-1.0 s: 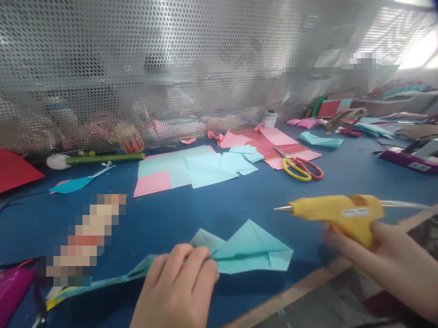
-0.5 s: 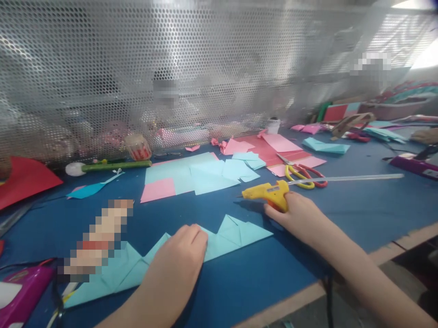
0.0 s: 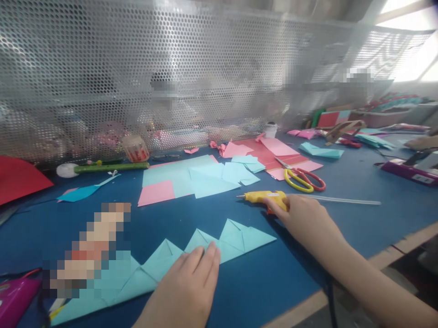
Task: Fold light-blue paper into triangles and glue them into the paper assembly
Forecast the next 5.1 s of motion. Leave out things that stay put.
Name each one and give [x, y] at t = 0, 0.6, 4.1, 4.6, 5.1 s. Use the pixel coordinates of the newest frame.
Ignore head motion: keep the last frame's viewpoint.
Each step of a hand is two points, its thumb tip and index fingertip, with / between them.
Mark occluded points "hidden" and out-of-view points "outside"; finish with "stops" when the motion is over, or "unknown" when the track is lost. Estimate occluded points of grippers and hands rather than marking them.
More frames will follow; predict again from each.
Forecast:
light-blue strip of folded paper triangles: [168, 264] [163, 259] [187, 202] [180, 204] [182, 205]
left hand: [207, 281]/[222, 257] [216, 276]/[221, 251] [198, 268]/[207, 239] [140, 197]/[144, 209] [158, 211]/[155, 218]
right hand: [270, 205]/[281, 207] [234, 255]/[223, 243] [249, 213]/[257, 214] [234, 198]/[237, 195] [211, 176]/[211, 173]

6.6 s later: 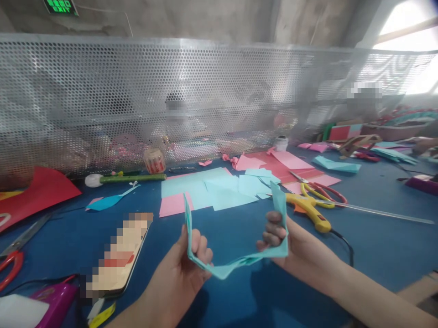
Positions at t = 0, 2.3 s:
light-blue strip of folded paper triangles: [236, 264] [184, 191]
left hand: [199, 230]/[191, 251] [209, 236]/[209, 231]
right hand: [278, 205]/[277, 221] [201, 164]/[202, 162]

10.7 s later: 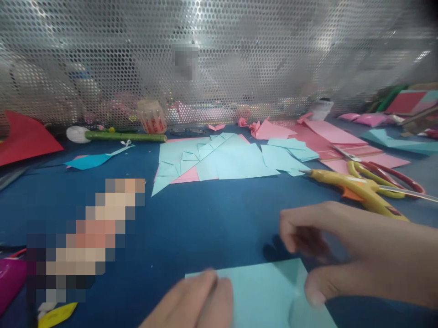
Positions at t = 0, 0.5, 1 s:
light-blue paper square: [260, 294] [273, 290] [241, 269]
right hand: [298, 310]/[299, 268] outside/[251, 248] [252, 248]/[239, 232]

